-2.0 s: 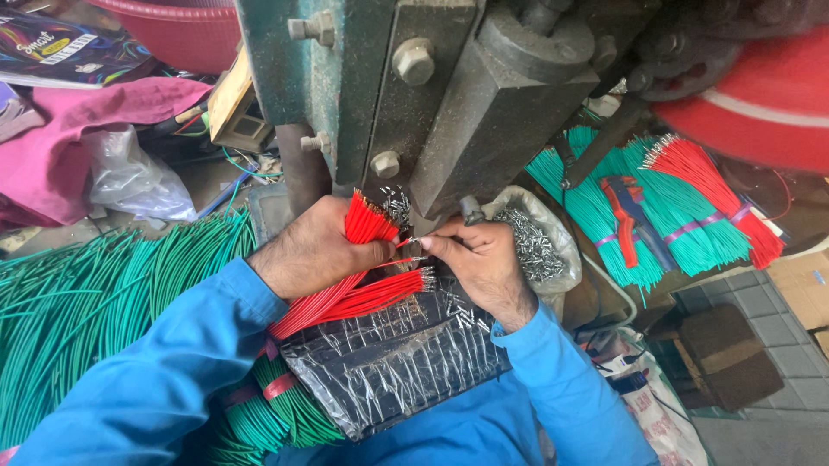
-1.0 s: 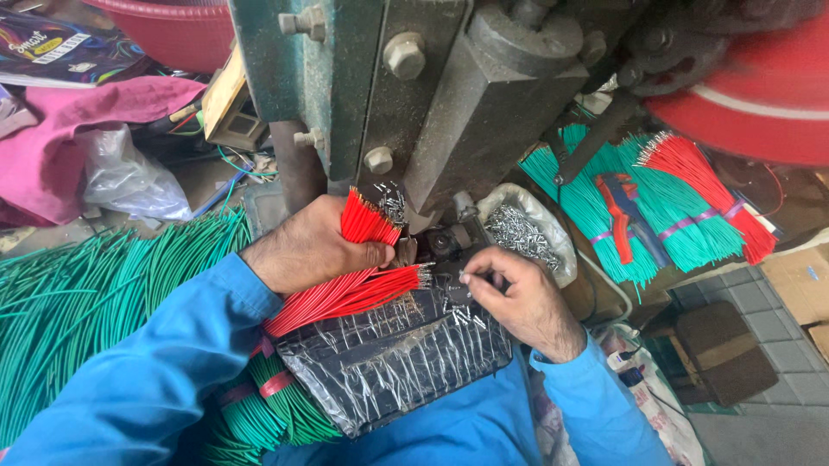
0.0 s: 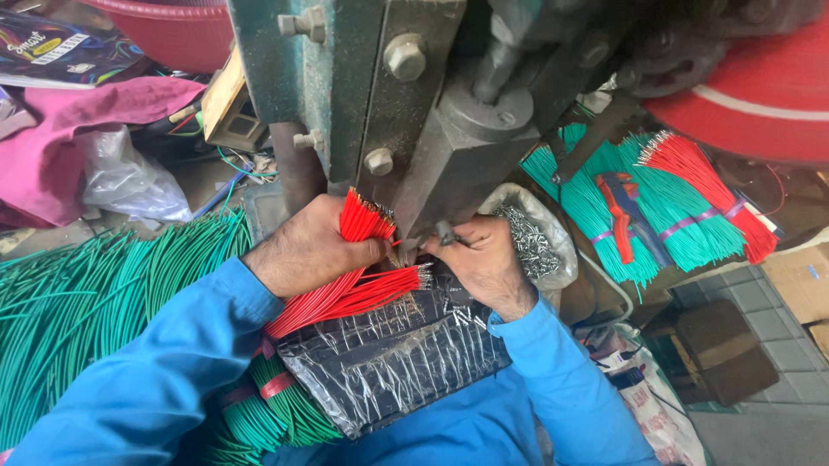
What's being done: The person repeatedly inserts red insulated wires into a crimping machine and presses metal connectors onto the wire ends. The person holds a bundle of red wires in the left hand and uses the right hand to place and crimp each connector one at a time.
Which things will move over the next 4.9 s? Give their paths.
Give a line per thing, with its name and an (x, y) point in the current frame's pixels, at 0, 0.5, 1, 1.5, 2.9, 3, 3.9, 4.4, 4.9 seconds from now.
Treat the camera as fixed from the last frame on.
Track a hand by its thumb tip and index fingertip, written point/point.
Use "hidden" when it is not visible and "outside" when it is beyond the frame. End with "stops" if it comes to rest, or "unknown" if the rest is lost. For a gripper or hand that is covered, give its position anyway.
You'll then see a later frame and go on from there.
small metal connector: hidden hidden hidden hidden (459, 247) (446, 235) (430, 266) hidden hidden
right hand: (425, 242)/(423, 237) (462, 291)/(456, 283) (436, 242)/(432, 231) (426, 242)/(421, 239) (468, 247)/(465, 237) (457, 243)/(453, 233) (445, 265)/(437, 255) (457, 289)/(459, 279) (465, 289)/(464, 277)

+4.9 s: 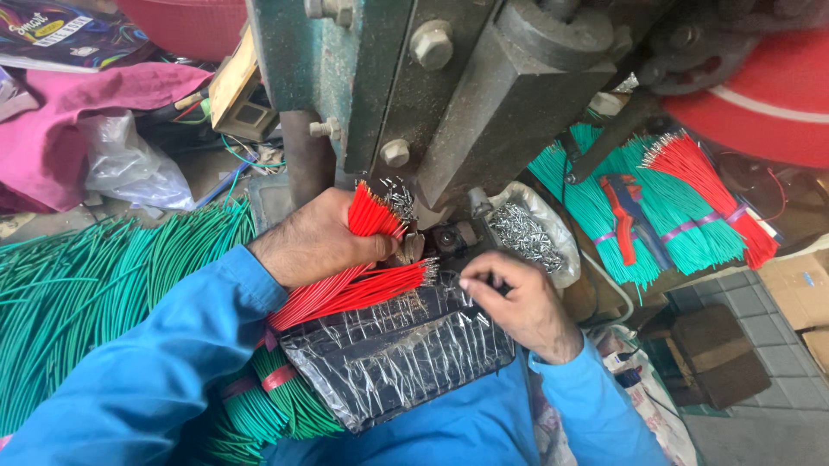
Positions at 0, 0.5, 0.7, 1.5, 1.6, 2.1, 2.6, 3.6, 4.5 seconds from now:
small metal connector: hidden (423, 236) (420, 234) (414, 234) (422, 253) hidden hidden hidden hidden
right hand: (466, 286)/(466, 274) (448, 242)/(446, 232) (433, 236)/(427, 234) (431, 244)/(424, 237) (442, 256)/(433, 249) (458, 259)/(451, 250) (428, 237)/(423, 233) (477, 278)/(471, 267) (435, 238)/(429, 234)

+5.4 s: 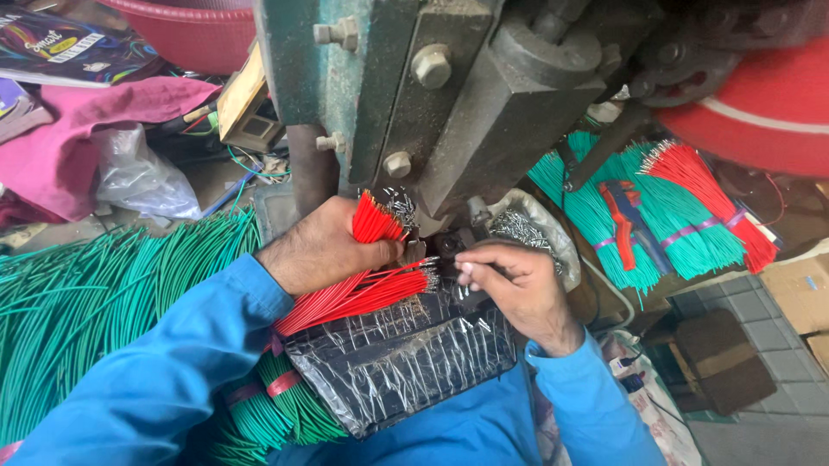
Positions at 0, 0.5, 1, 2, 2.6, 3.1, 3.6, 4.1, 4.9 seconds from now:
small metal connector: hidden hidden hidden (418, 242) (424, 259) hidden hidden hidden hidden
right hand: (465, 269)/(457, 260) (467, 266)/(461, 255) (470, 273)/(466, 263) (429, 244)/(426, 243) (443, 263)/(434, 255) (459, 274)/(458, 261) (432, 245)/(427, 243) (428, 246)/(424, 242) (480, 307)/(478, 298)

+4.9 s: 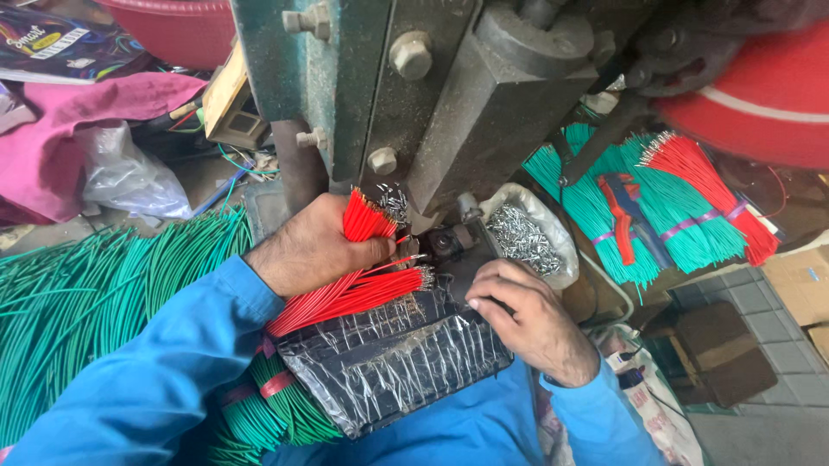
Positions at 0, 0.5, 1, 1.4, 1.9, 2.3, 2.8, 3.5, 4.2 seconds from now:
right hand: (478, 304)/(476, 295) (480, 301)/(475, 286) (486, 278)/(476, 267) (470, 255)/(468, 243) (428, 245)/(422, 239) (425, 244)/(421, 240) (468, 285)/(461, 278) (426, 243)/(423, 237) (435, 260)/(428, 252)

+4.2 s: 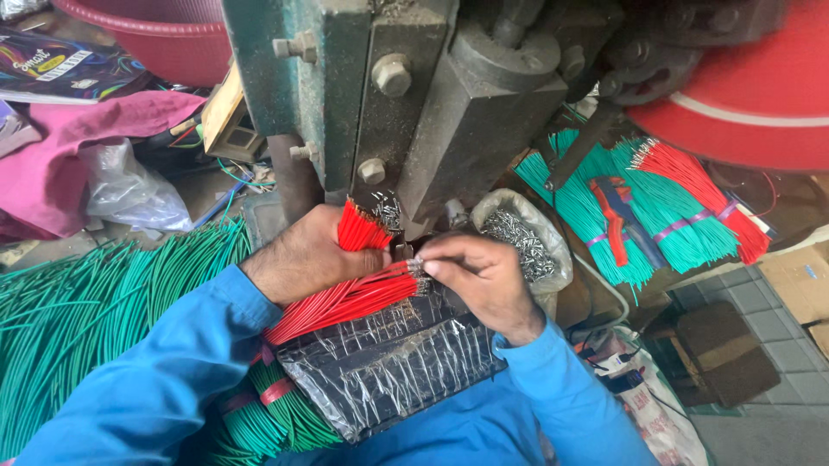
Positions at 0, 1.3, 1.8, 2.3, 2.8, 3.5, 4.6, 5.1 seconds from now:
right hand: (431, 266)/(424, 258) (465, 275)/(458, 263) (426, 247)/(421, 242) (424, 249)/(420, 246) (466, 313)/(464, 300) (424, 247)/(419, 245) (515, 259)/(511, 238) (536, 234)/(531, 226)

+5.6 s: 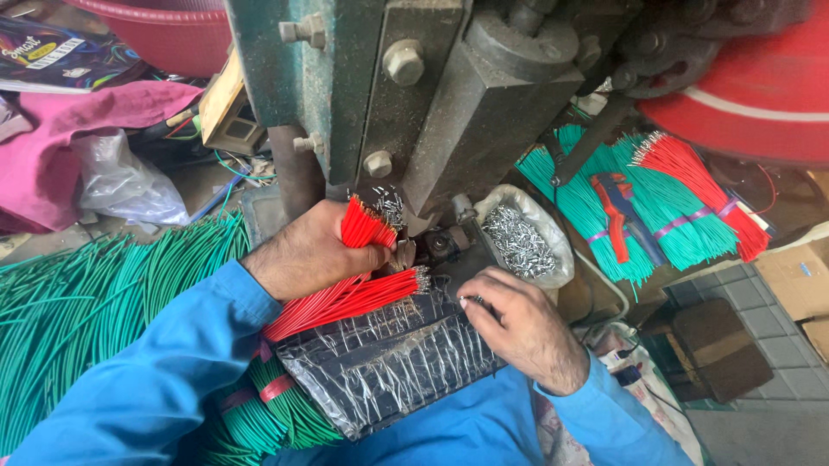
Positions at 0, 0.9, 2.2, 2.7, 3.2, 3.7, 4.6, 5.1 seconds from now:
small metal connector: hidden (460, 273) (413, 239) hidden hidden hidden hidden hidden
small metal connector: hidden hidden hidden hidden hidden (450, 252) (405, 241) hidden
right hand: (468, 304)/(464, 296) (476, 277)/(468, 267) (425, 242)/(420, 239) (424, 243)/(419, 242) (466, 296)/(470, 282) (459, 257)/(454, 248) (420, 244)/(416, 241) (461, 290)/(458, 279)

